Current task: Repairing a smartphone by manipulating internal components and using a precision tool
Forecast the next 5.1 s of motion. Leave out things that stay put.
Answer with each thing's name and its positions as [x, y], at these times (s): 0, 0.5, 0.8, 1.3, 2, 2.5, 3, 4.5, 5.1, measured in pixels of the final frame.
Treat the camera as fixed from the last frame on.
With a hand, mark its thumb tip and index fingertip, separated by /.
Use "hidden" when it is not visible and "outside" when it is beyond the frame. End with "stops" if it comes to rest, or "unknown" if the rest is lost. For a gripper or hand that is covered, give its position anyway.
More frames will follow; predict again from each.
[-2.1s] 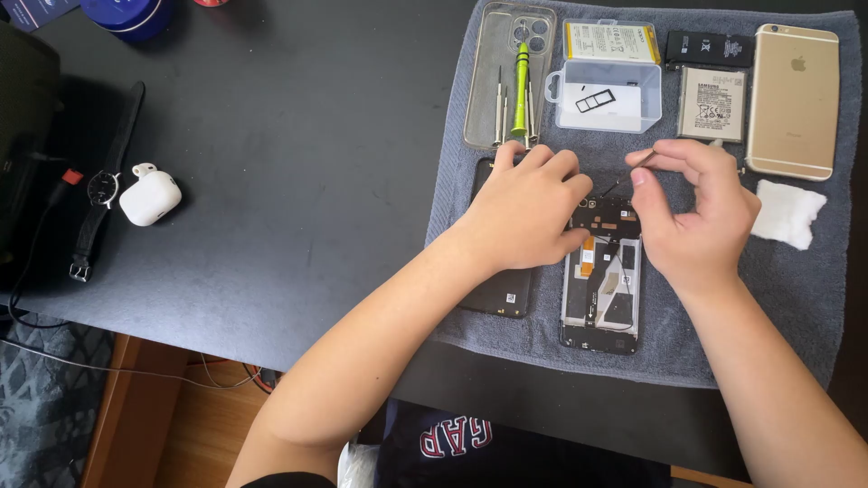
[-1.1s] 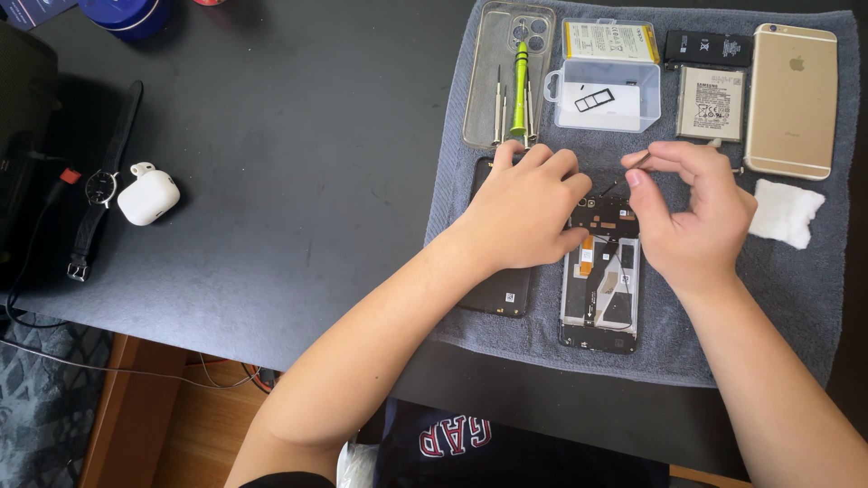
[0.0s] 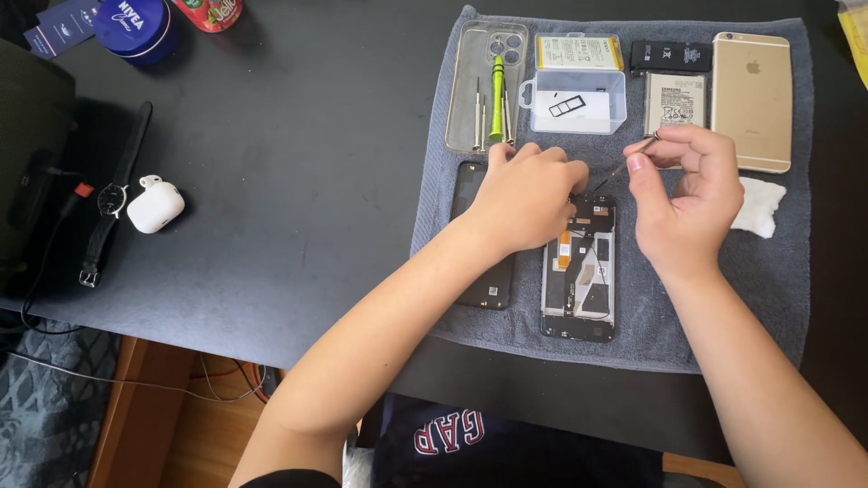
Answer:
silver precision screwdriver: [624, 164] [629, 164] [635, 162] [636, 161] [637, 160] [638, 158] [612, 167] [593, 180] [590, 180]
left hand: [565, 205]/[571, 195] [577, 191]/[584, 184] [576, 180]/[586, 169] [582, 191]/[586, 174] [578, 200]/[576, 179] [581, 204]/[575, 182] [567, 217]/[562, 195] stops
right hand: [639, 152]/[665, 138] [642, 154]/[668, 138] [653, 149]/[678, 136] [653, 148]/[682, 132] [653, 147]/[682, 133] [652, 146]/[681, 132] [626, 161]/[650, 145] [601, 167]/[616, 166] [598, 166]/[617, 160]

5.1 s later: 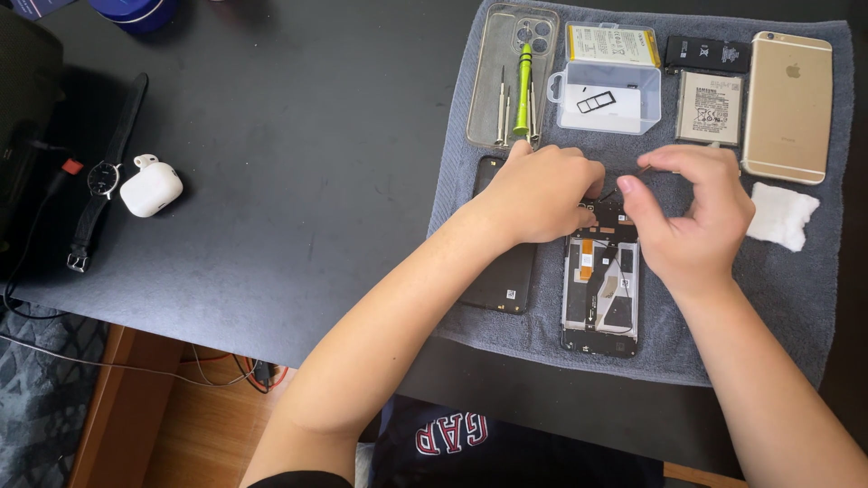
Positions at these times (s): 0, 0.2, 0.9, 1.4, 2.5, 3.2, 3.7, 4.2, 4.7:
silver precision screwdriver: [623, 183] [627, 181] [626, 179] [634, 173] [696, 151] [702, 149] [706, 148] stops
left hand: [592, 220]/[587, 199] [592, 221]/[588, 200] [589, 219]/[592, 200] [587, 216]/[592, 202] [608, 182]/[622, 179] [619, 218]/[631, 186] [601, 198]/[616, 185] [621, 120]/[638, 114] [635, 75]/[655, 68]
right hand: [632, 168]/[655, 164] [641, 168]/[655, 157] [640, 170]/[659, 155] [642, 170]/[669, 150] [703, 144]/[751, 128] [708, 140]/[758, 126] [716, 140]/[762, 125] stops

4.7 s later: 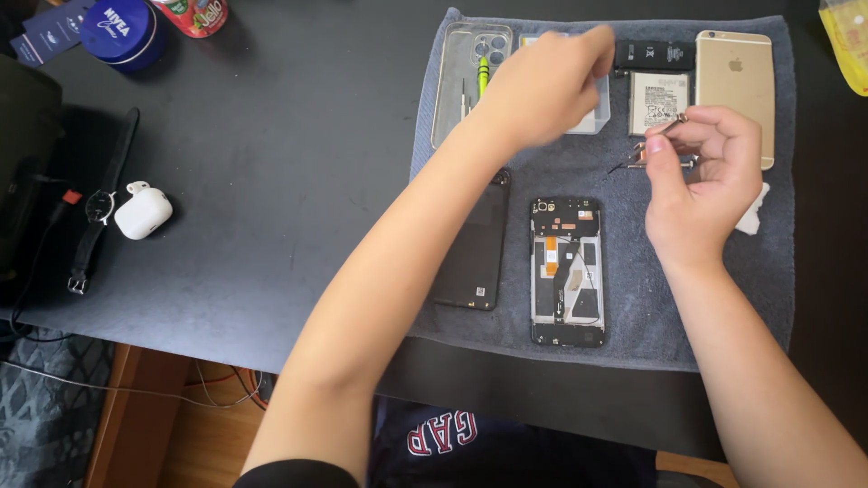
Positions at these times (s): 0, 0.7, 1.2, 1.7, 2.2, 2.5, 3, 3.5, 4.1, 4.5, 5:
silver precision screwdriver: [647, 144] [577, 180] [561, 178] stops
left hand: [577, 81]/[594, 73] [544, 238]/[523, 205] stops
right hand: [657, 131]/[691, 116] [586, 175]/[607, 165] [571, 172]/[588, 161] [572, 172]/[590, 160] [569, 173]/[583, 163] [568, 172]/[580, 166] [570, 171]/[580, 164] [571, 171]/[582, 164] stops

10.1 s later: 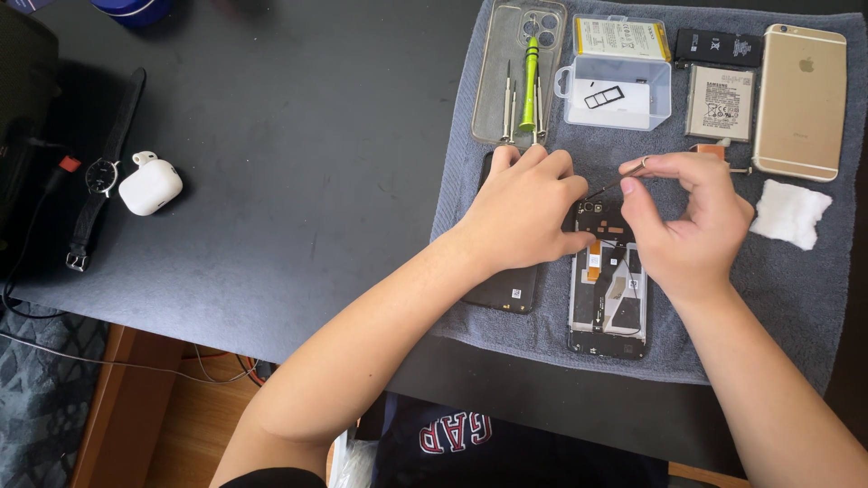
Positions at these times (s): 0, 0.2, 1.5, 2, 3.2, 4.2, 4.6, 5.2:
silver precision screwdriver: [618, 180] [618, 179] [617, 180] [622, 179] [676, 159] [662, 165] stops
left hand: [589, 242]/[569, 204] [591, 243]/[568, 205] [579, 240]/[572, 199] [579, 241]/[573, 199] [582, 211]/[589, 195] [574, 205]/[596, 196] [571, 200]/[595, 198] [581, 197]/[592, 197]
right hand: [634, 172]/[650, 166] [627, 170]/[653, 165] [625, 170]/[646, 159] [628, 167]/[648, 154] [690, 149]/[723, 129] [670, 154]/[691, 140] [665, 154]/[690, 140] [673, 155]/[697, 141]

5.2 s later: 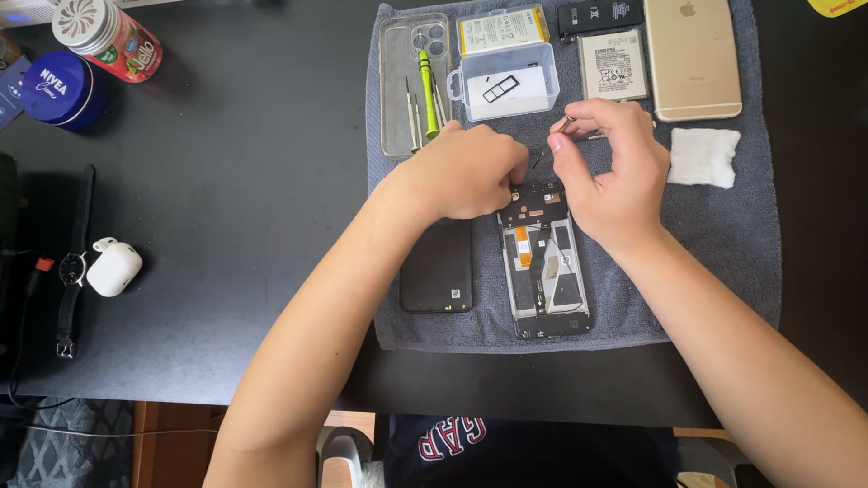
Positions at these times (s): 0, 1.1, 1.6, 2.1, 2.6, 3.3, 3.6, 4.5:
silver precision screwdriver: [551, 141] [565, 134] [563, 135] [546, 150] [561, 141] [530, 172] [528, 174] [523, 177]
opened smartphone with exposed internals: [544, 259] [544, 259] [544, 259] [540, 256] [550, 238] [543, 240] stops
left hand: [498, 188]/[512, 185] [492, 80]/[511, 72] [483, 110]/[500, 97] [512, 233]/[505, 183] [525, 210]/[520, 171] [501, 207]/[493, 187] [503, 205]/[495, 187] [507, 199]/[510, 175]
right hand: [557, 132]/[570, 116] [576, 123]/[591, 100] [575, 124]/[587, 99] [550, 138]/[566, 118] [565, 129]/[585, 109] [527, 168]/[535, 155] [528, 168]/[532, 154] [521, 173]/[536, 167]

